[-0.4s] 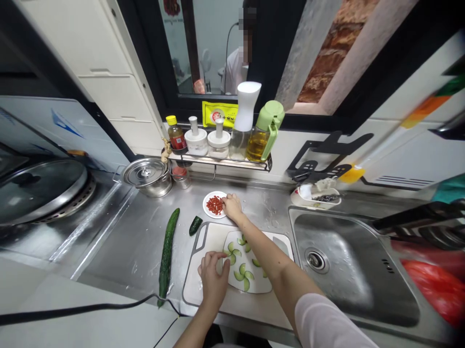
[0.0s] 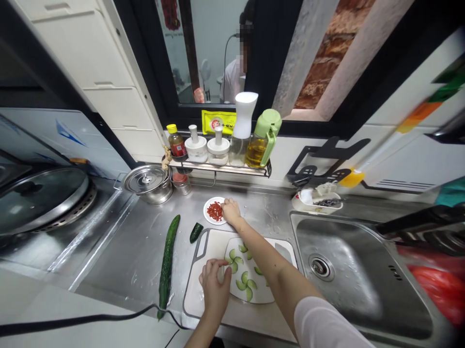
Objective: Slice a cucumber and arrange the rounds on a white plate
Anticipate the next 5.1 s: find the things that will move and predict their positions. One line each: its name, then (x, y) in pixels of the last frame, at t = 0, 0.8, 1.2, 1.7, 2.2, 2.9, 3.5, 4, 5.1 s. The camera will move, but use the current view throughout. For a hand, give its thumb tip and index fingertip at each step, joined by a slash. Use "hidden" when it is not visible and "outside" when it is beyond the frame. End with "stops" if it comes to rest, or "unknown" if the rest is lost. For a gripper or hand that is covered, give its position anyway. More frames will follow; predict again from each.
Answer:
small red chili piece: hidden (232, 205) (241, 232) (251, 252) (260, 262) (267, 269) (264, 273) stops
left hand: (226, 267)/(227, 265) (229, 259)/(228, 256) (234, 241)/(234, 239) (247, 254)/(247, 255) (254, 261)/(253, 261) (253, 262)/(251, 259) (262, 268)/(258, 268) (262, 269)/(259, 268) (259, 264)/(257, 263)
right hand: (224, 209)/(222, 209) (232, 204)/(230, 205) (242, 233)/(239, 231) (251, 254)/(247, 247) (263, 264)/(260, 263) (271, 268)/(269, 270) (268, 271)/(266, 274) (268, 272)/(267, 274) (275, 266)/(274, 268)

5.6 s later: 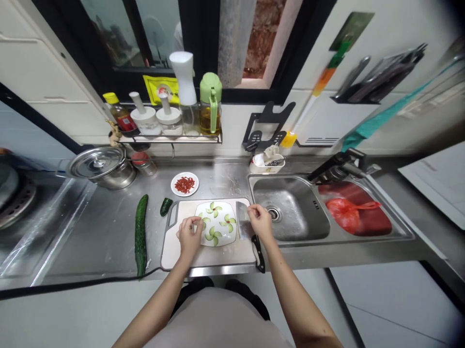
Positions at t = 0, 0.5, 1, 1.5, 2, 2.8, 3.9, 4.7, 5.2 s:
small red chili piece: hidden hidden hidden hidden hidden (191, 181) (214, 227) (211, 232) (212, 236)
left hand: (200, 221)/(200, 219) (198, 225)/(198, 223) (195, 223)/(196, 222) (192, 224)/(193, 222) (192, 227)/(193, 225) (193, 221)/(194, 220) (208, 230)/(208, 229) (208, 230)/(209, 228) (208, 234)/(208, 235)
right hand: (250, 208)/(248, 210) (213, 186)/(211, 188) (193, 177)/(191, 178) (191, 177)/(191, 176) (192, 177)/(190, 177) (192, 182)/(191, 183) (218, 229)/(215, 227) (215, 230)/(213, 232) (216, 234)/(215, 237)

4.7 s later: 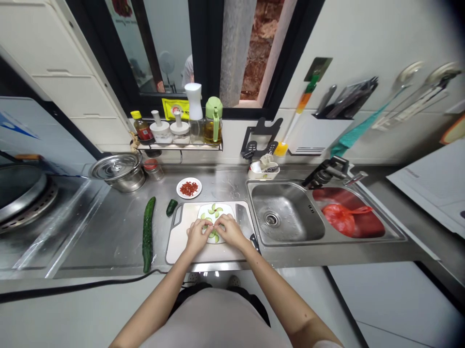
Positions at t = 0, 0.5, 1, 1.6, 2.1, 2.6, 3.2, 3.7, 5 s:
small red chili piece: hidden hidden hidden hidden hidden hidden (194, 183) (205, 184) hidden
left hand: (210, 226)/(211, 225) (211, 231)/(210, 232) (211, 232)/(213, 232) (210, 230)/(212, 230) (206, 230)/(208, 229) (201, 231)/(204, 231) (200, 228)/(202, 228) (204, 214)/(204, 215) (186, 204)/(188, 210)
right hand: (216, 225)/(215, 227) (218, 232)/(217, 235) (219, 232)/(218, 235) (219, 202)/(217, 204) (198, 188)/(197, 189) (195, 189)/(194, 186) (193, 182)/(193, 184) (206, 181)/(207, 184) unknown

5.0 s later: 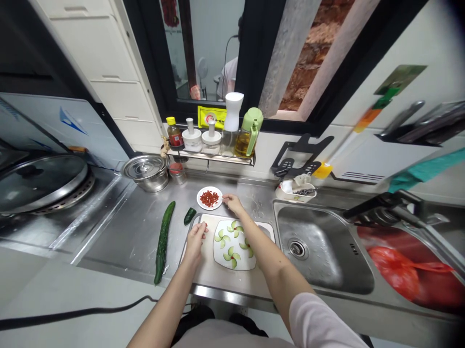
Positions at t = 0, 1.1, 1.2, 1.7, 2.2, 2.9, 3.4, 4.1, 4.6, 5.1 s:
small red chili piece: hidden (227, 231) (227, 231) (222, 237) stops
left hand: (207, 222)/(206, 228) (228, 229)/(225, 233) (226, 227)/(224, 231) (215, 235)/(215, 235) (217, 237)/(218, 236) (219, 238)/(219, 237) (219, 237)/(219, 237) (219, 238)/(217, 236) (208, 233)/(207, 230) (209, 251)/(209, 245)

